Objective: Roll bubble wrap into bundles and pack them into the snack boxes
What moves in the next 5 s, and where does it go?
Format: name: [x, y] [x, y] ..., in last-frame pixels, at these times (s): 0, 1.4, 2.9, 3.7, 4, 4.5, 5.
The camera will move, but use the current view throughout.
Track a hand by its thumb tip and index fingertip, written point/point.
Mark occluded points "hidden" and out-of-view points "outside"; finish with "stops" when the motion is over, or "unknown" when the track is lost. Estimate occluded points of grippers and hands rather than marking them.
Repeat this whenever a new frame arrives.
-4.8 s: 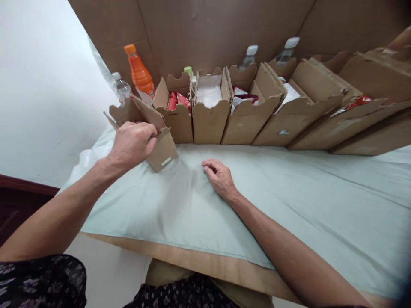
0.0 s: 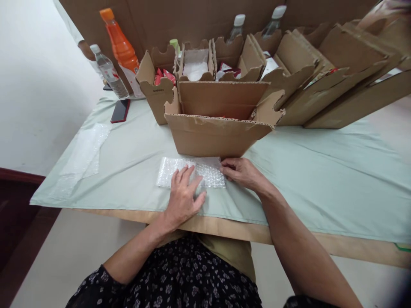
bubble wrap sheet: [191, 173] [174, 168] [175, 169] [171, 169] stops
left hand: [202, 191]/[203, 179] [126, 172]/[117, 162] [212, 193]/[206, 170] [210, 186]/[209, 181] [207, 185]/[209, 183] [199, 181]/[202, 185] [202, 181]/[204, 185]
right hand: [219, 168]/[220, 173] [220, 169]/[223, 173] [217, 167]/[221, 173] [211, 172]/[216, 178] [211, 174]/[216, 179] [218, 176]/[223, 180] [213, 175]/[210, 156]

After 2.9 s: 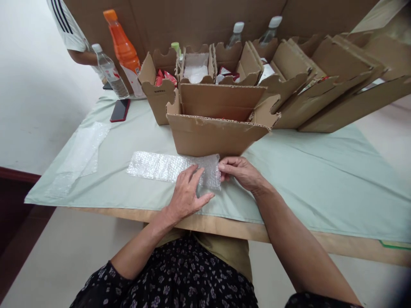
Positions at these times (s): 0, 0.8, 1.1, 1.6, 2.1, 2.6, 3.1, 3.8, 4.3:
bubble wrap sheet: [175, 169] [171, 168] [171, 169] [174, 169] [172, 169] [171, 175] [194, 184] [173, 184] [178, 182]
left hand: [211, 192]/[205, 170] [209, 185]/[208, 180] [206, 184]/[208, 182] [199, 180]/[201, 184] [201, 180]/[204, 184] [209, 187]/[210, 178] [156, 167]/[160, 159] [128, 159]/[125, 156] [137, 165]/[135, 157]
right hand: [216, 166]/[220, 173] [210, 172]/[215, 178] [210, 173]/[214, 178] [217, 175]/[222, 179] [212, 175]/[209, 156] [207, 172]/[202, 175] [216, 170]/[214, 176] [210, 179]/[214, 185] unknown

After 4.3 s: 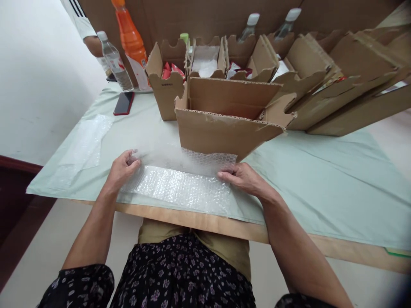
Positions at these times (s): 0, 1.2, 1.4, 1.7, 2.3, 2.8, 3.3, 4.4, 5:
bubble wrap sheet: [181, 180] [190, 181] [190, 181] [187, 180] [188, 180] [187, 181] [188, 181] [182, 187] [184, 186]
left hand: [141, 160]/[138, 152] [171, 181]/[172, 170] [178, 182]/[181, 171] [179, 182]/[181, 170] [165, 179]/[160, 164] [193, 185]/[195, 169] [181, 175]/[181, 160] [177, 203]/[179, 185] [190, 207]/[193, 190]

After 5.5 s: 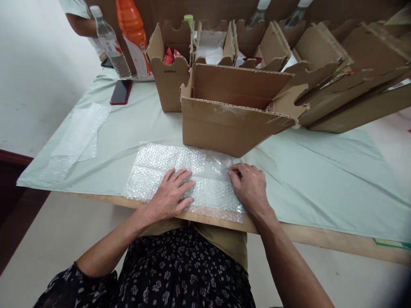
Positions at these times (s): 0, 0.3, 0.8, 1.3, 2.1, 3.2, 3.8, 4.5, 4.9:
bubble wrap sheet: [185, 180] [186, 181] [194, 183] [194, 186] [191, 185] [166, 172] [158, 161] [153, 151] [155, 151]
left hand: [190, 196]/[195, 183] [180, 179]/[184, 162] [171, 160]/[174, 140] [177, 162]/[184, 150] [158, 183]/[165, 179] [161, 131]/[168, 118] [173, 152]/[175, 139] [143, 160]/[155, 154] [147, 166]/[147, 148]
right hand: [232, 171]/[229, 171] [236, 177]/[239, 167] [241, 182]/[239, 182] [242, 187]/[239, 187] [245, 195]/[230, 193] [183, 198]/[179, 173] [157, 215]/[158, 189] [164, 172]/[161, 159] [165, 177]/[167, 153]

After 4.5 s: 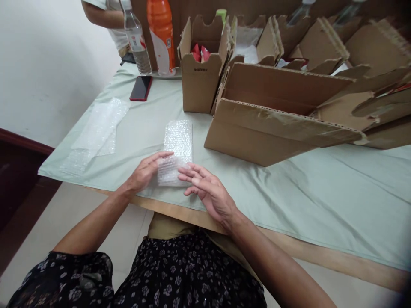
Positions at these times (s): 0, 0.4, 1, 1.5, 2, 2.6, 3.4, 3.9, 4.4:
bubble wrap sheet: [176, 154] [176, 154] [183, 158] [184, 162] [185, 166] [186, 175] [191, 172] [205, 173] [331, 137]
left hand: [164, 163]/[175, 156] [166, 168]/[166, 150] [174, 180]/[178, 177] [176, 180]/[179, 171] [179, 179]/[180, 167] [181, 174]/[183, 164] [191, 178]/[188, 165] [206, 178]/[197, 166] [257, 167]/[252, 128]
right hand: [189, 179]/[183, 163] [187, 183]/[189, 157] [189, 181]/[182, 180] [189, 181]/[181, 176] [189, 184]/[185, 176] [193, 178]/[191, 171] [197, 181]/[194, 178] [213, 189]/[208, 177] [324, 166]/[312, 157]

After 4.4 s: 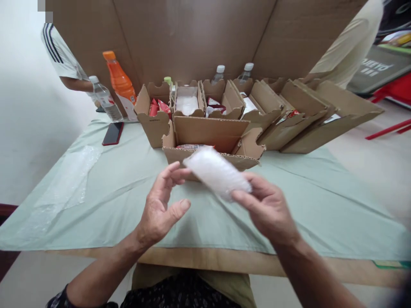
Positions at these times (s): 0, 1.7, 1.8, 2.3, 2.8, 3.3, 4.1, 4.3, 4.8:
open cardboard snack box: [211, 144] [207, 147] [208, 147] [206, 146] [208, 150] [201, 143] [119, 146] [123, 142] [123, 134]
bubble wrap sheet: [217, 173] hidden hidden [223, 143] [223, 143] [223, 143] hidden hidden hidden
left hand: [188, 199]/[181, 167] [184, 164]/[196, 162] [184, 164]/[196, 162] [178, 165]/[179, 144] [186, 167]/[179, 154] [168, 172]/[161, 155] unknown

